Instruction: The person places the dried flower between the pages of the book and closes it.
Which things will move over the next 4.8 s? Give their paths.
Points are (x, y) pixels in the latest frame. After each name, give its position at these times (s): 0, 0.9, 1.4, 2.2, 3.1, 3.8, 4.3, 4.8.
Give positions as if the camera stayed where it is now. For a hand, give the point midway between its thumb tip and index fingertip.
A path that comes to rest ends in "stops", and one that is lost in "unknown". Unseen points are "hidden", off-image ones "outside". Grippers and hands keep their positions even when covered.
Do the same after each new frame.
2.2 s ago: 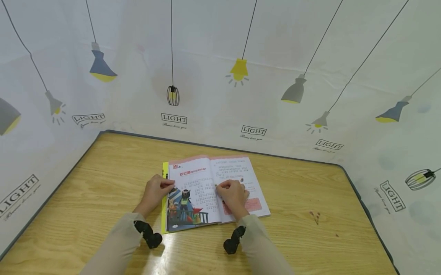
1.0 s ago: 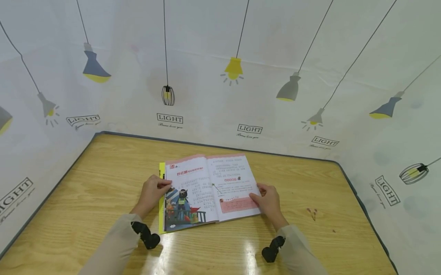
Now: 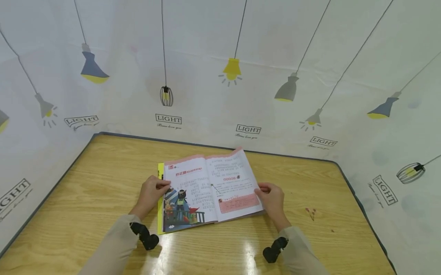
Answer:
left hand: (173, 182) (174, 182) (177, 172) (194, 164) (178, 181) (179, 186) stops
right hand: (255, 184) (251, 173) (229, 169) (188, 181) (237, 180) (297, 196) (310, 208) (310, 212)

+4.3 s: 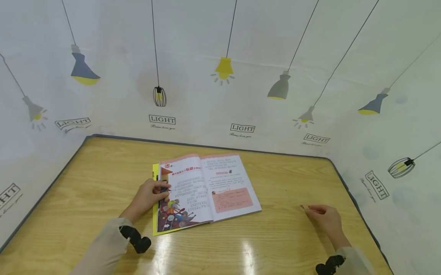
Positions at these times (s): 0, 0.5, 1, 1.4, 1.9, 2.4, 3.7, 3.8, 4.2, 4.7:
branched pink dried flower sprig: (305, 209) (306, 209) (306, 209) (305, 205) (285, 193) (257, 185) (211, 185) stops
right hand: (304, 205) (305, 209) (304, 210) (303, 206) (285, 192) (258, 186) (214, 186) stops

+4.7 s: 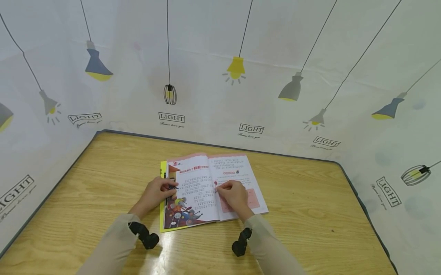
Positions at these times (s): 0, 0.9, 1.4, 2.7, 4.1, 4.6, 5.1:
yellow-covered children's book: (213, 190) (213, 190) (213, 190) (214, 188) (224, 185) (227, 184) (231, 185)
left hand: (180, 185) (175, 186) (170, 187) (171, 175) (206, 159) (212, 158) (221, 157)
right hand: (219, 186) (255, 188) (258, 189) (258, 189) (254, 173) (234, 144) (215, 139)

